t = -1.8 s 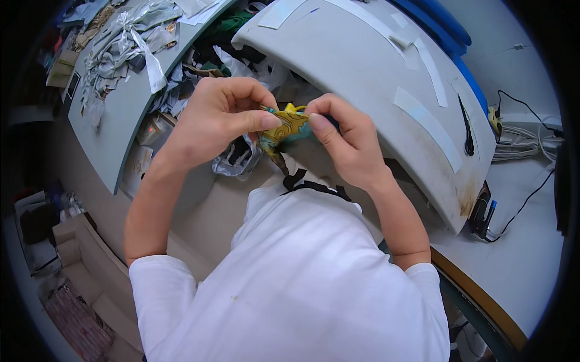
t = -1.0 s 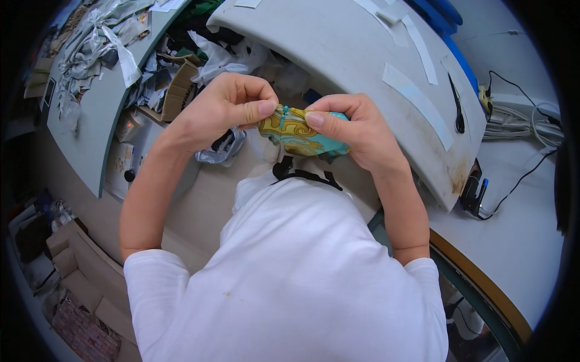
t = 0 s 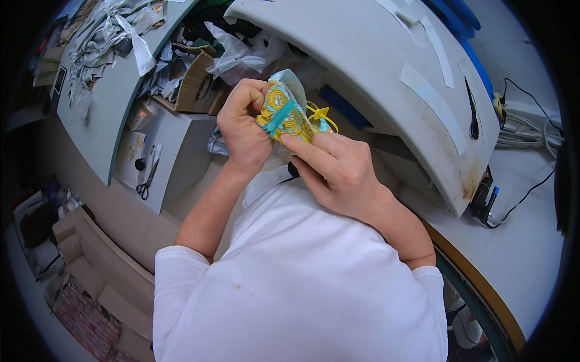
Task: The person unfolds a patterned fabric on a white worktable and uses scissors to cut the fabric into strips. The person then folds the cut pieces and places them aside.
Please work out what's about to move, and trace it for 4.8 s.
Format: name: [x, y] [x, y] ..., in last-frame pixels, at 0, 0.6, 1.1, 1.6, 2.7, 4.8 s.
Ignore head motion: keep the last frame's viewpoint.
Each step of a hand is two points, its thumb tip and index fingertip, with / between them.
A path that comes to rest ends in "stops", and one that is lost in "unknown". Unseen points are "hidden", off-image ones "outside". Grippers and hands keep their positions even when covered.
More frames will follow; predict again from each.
turquoise and gold patterned garment: [292, 113] [298, 110] [294, 116] [297, 122] [288, 86] [309, 71]
left hand: [285, 103]/[259, 110] [293, 100]/[270, 109] [255, 87]/[257, 73] [230, 143]/[260, 145] [194, 98]/[195, 103] [147, 52]/[150, 43]
right hand: [300, 161]/[289, 143] [311, 157]/[302, 139] [342, 170]/[348, 159] [350, 153]/[348, 147] [328, 106]/[321, 107] [459, 76]/[455, 77]

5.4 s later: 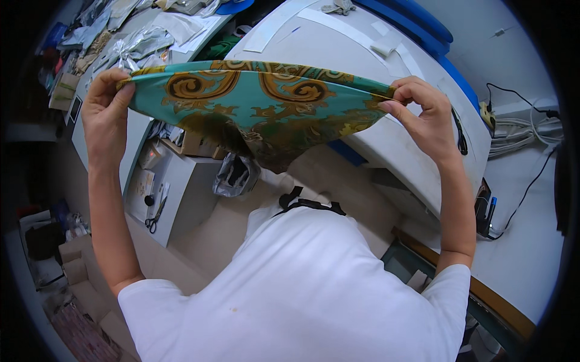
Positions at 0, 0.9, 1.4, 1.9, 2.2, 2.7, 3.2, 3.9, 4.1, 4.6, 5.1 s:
turquoise and gold patterned garment: [258, 107] [314, 101] [361, 99] [407, 137] [403, 161] [377, 162] [353, 147] [345, 140] [354, 145] [365, 161] [385, 150]
left hand: [126, 85]/[127, 74] [147, 68]/[149, 59] [317, 46]/[312, 29] [405, 81]/[398, 108] [411, 121]/[393, 117] [356, 148]/[353, 121] [319, 148]/[329, 135] [320, 131]/[326, 122] [337, 133]/[336, 129] [353, 158]/[347, 157] [358, 164]/[371, 155]
right hand: [386, 105]/[397, 106] [419, 110]/[420, 93] [413, 95]/[405, 86] [430, 103]/[414, 105] [422, 109]/[407, 108] [402, 148]/[412, 146] [377, 157]/[389, 155] [363, 161]/[366, 153] [370, 162]/[373, 153] [374, 158]/[373, 151] [373, 174]/[384, 168]

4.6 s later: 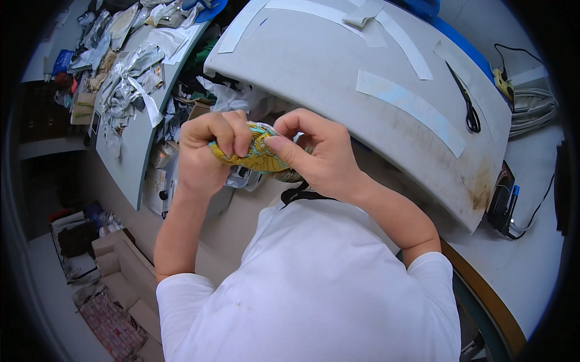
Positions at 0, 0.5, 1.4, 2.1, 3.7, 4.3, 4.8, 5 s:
turquoise and gold patterned garment: [258, 152] [293, 136] [278, 149] [276, 167] [193, 38] [252, 40] [257, 45] [257, 45]
left hand: [239, 151]/[223, 152] [265, 155]/[268, 144] [242, 154]/[252, 153] [258, 166]/[263, 162] outside [301, 36]/[297, 37] [357, 99]/[362, 94] [358, 96]/[363, 89]
right hand: [274, 147]/[276, 139] [281, 164]/[280, 157] [265, 178]/[260, 173] [276, 164]/[273, 159] [372, 171]/[372, 162] [393, 160]/[392, 159] [443, 165]/[445, 164] [456, 155]/[464, 158]

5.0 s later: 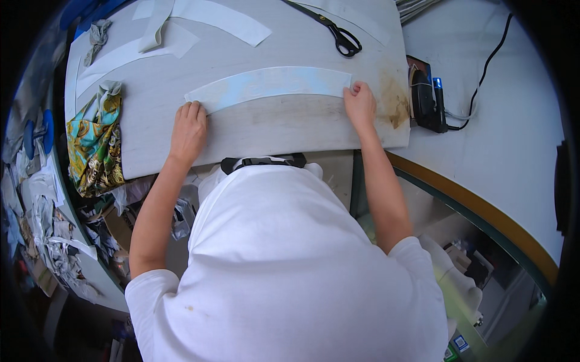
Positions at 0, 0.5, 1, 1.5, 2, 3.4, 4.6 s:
curved patterned fabric band with pale backing: [268, 81] [274, 82] [275, 81] [279, 78] [284, 80] [270, 89] [270, 89]
curved white interfacing strip: [344, 11] [344, 11] [344, 11] [344, 11] [344, 11] [328, 4] [276, 76]
left hand: [202, 119]/[202, 108] [202, 118]/[202, 109] [204, 118]/[203, 108] [205, 118]/[203, 108] [205, 121]/[203, 108] outside [177, 98]/[175, 109]
right hand: [346, 89]/[356, 85] [341, 83]/[346, 80] [347, 74]/[347, 70] [356, 73]/[355, 65] [364, 82]/[362, 71] [373, 39]/[381, 45] [352, 86]/[351, 89]

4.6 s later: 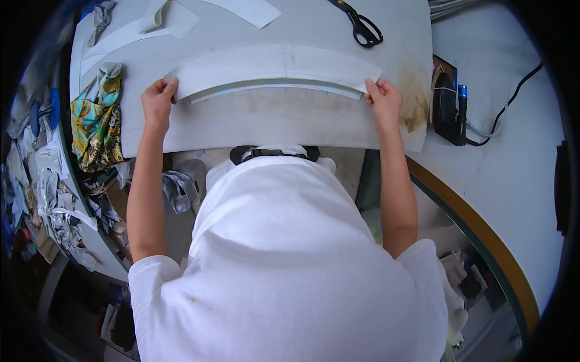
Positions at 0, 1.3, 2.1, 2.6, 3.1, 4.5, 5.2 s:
curved white interfacing strip: [276, 63] [266, 69] [143, 181] [134, 189] [125, 197] hidden hidden
left hand: [176, 80]/[174, 90] [188, 87]/[186, 92] [156, 229]/[158, 229] [159, 220]/[161, 217] [133, 231]/[132, 233] [130, 161]/[130, 156] [313, 93]/[313, 91]
right hand: [367, 80]/[366, 83] [366, 87]/[369, 91] [259, 106]/[265, 110] [245, 109]/[249, 112] [256, 111]/[260, 115] [267, 134]/[270, 134] [364, 98]/[361, 98]

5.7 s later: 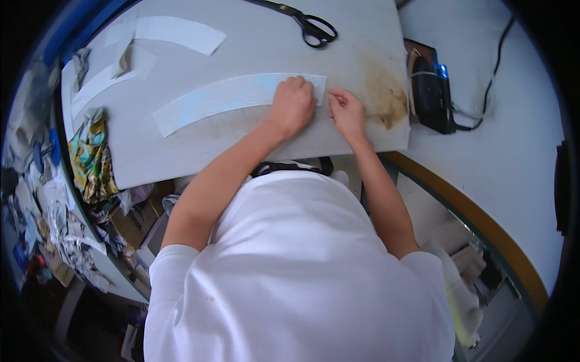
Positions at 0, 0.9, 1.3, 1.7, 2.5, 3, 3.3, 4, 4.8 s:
left hand: [311, 99]/[306, 95] [306, 93]/[304, 93] [302, 91]/[300, 91] [287, 80]/[284, 81] [228, 97]/[230, 98] [237, 84]/[238, 91] [192, 102]/[194, 104] [167, 117]/[169, 121] [165, 115]/[166, 122]
right hand: [329, 97]/[329, 94] [323, 100]/[322, 96] [311, 105]/[315, 102] [311, 102]/[314, 102] [318, 86]/[325, 87] [273, 96]/[272, 88] [280, 89]/[281, 81] [270, 92]/[272, 86] [238, 93]/[246, 92]

